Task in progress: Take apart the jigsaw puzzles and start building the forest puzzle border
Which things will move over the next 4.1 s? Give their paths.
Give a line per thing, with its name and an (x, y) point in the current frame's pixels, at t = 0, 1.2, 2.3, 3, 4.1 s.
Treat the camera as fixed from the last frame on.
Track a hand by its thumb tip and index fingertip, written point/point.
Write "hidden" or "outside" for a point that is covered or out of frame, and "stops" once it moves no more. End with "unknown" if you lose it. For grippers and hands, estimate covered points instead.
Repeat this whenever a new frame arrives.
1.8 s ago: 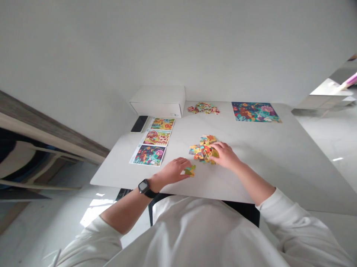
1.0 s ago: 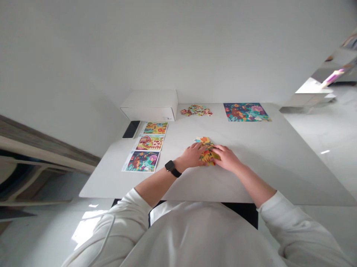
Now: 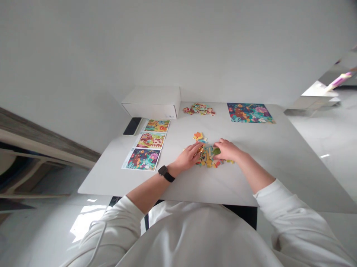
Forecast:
pile of yellow puzzle pieces: (208, 154) (207, 155) (201, 152) (197, 154) (206, 154)
left hand: (199, 153)/(204, 144) (193, 160)/(201, 149) (196, 154)/(200, 142) (174, 161)/(178, 151) (201, 147)/(204, 139)
right hand: (214, 158)/(214, 149) (215, 155)/(214, 150) (204, 157)/(202, 154) (205, 148)/(202, 147) (211, 161)/(211, 146)

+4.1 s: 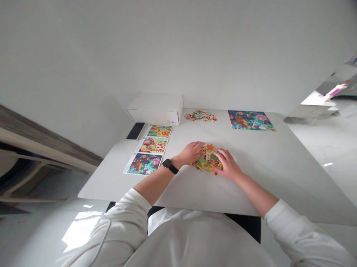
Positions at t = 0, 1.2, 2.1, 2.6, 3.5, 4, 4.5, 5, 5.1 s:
pile of yellow puzzle pieces: (208, 160) (191, 131) (196, 131) (197, 131) (190, 130) stops
dark blue forest puzzle: (250, 120) (250, 120) (250, 120) (250, 120) (253, 127) (239, 165) (202, 167) (202, 167) (203, 170)
left hand: (203, 153)/(206, 145) (188, 140)/(190, 127) (191, 135)/(191, 125) (195, 140)/(196, 125) (202, 154)/(206, 146) (218, 177)/(221, 161) (184, 176)/(188, 162) (191, 151)/(186, 145) (192, 149)/(187, 146)
right hand: (212, 167)/(212, 152) (195, 142)/(192, 129) (204, 138)/(202, 130) (201, 138)/(200, 133) (240, 135)/(242, 131) (222, 186)/(224, 174) (204, 171)/(201, 162) (210, 148)/(210, 146) (209, 147)/(211, 146)

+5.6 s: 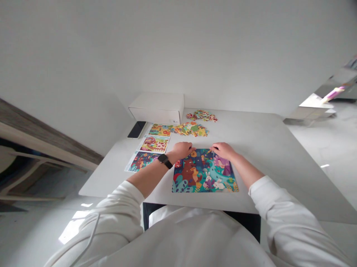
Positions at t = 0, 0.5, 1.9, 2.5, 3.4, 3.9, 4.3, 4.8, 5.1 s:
dark blue forest puzzle: (203, 170) (205, 171) (205, 172) (205, 173) (205, 174) (205, 174) (205, 173) (204, 162) (204, 160)
left hand: (195, 149)/(190, 150) (205, 152)/(199, 158) (195, 152)/(198, 150) (196, 154)/(201, 152) (197, 154)/(197, 151) (198, 154)/(196, 151) (180, 165)/(179, 154) (179, 161)/(180, 148) (174, 150)/(174, 145)
right hand: (209, 148)/(212, 152) (211, 147)/(214, 151) (203, 154)/(202, 149) (203, 153)/(204, 151) (205, 161)/(206, 158) (206, 162)/(206, 160) (218, 161)/(216, 155) (219, 157)/(217, 149) (228, 147)/(227, 143)

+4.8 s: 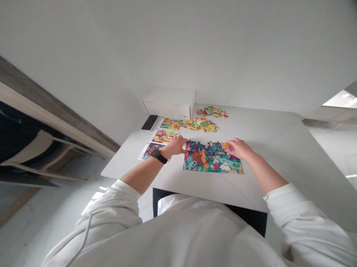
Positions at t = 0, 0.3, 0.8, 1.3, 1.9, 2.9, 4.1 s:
left hand: (188, 154)/(189, 142) (184, 143)/(184, 138) (187, 141)/(185, 141) (190, 142)/(190, 144) (188, 137)/(188, 139) (192, 135)/(193, 136) (206, 140)/(202, 144)
right hand: (227, 154)/(225, 146) (237, 144)/(237, 141) (237, 147)/(239, 143) (230, 144)/(231, 147) (233, 140)/(232, 145) (203, 138)/(202, 139) (215, 143)/(215, 141)

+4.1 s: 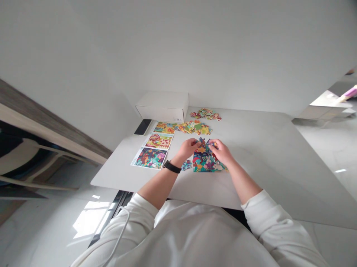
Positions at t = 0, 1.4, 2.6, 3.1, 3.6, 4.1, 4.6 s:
dark blue forest puzzle: (206, 157) (209, 156) (209, 155) (209, 151) (209, 153) (209, 155) (207, 157)
left hand: (200, 143)/(196, 147) (182, 171)/(183, 163) (205, 175)/(205, 165) (206, 165)/(206, 165) (204, 163)/(202, 162) (203, 149)/(204, 149) (199, 144)/(205, 142)
right hand: (209, 146)/(209, 144) (229, 168)/(229, 163) (218, 160)/(216, 154) (217, 166)/(213, 164) (217, 163)/(213, 163) (218, 149)/(214, 148) (218, 145)/(210, 142)

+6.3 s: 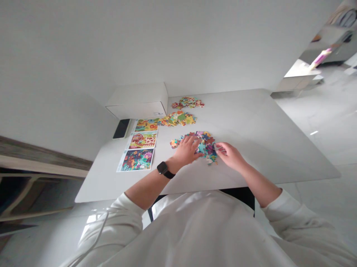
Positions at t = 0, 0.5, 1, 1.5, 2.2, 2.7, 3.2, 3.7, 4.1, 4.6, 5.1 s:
dark blue forest puzzle: (201, 146) (196, 144) (199, 141) (195, 141) (194, 147) (194, 146) (197, 143) (195, 145) (194, 143) (193, 143) (191, 141)
left hand: (203, 154)/(202, 141) (212, 162)/(211, 160) (206, 144)/(207, 146) (195, 122)/(196, 124) (185, 139)/(184, 138) (188, 151)/(188, 148) (197, 157)/(200, 152) (188, 148)/(189, 143) (187, 165)/(185, 158) (185, 163)/(184, 161) (182, 158)/(181, 160)
right hand: (217, 152)/(214, 146) (216, 144)/(216, 141) (211, 153)/(207, 145) (199, 126)/(199, 125) (193, 143)/(193, 143) (205, 143)/(200, 141) (208, 159)/(205, 153) (200, 150)/(198, 149) (205, 154)/(199, 154) (194, 157)/(189, 155) (199, 151)/(196, 150)

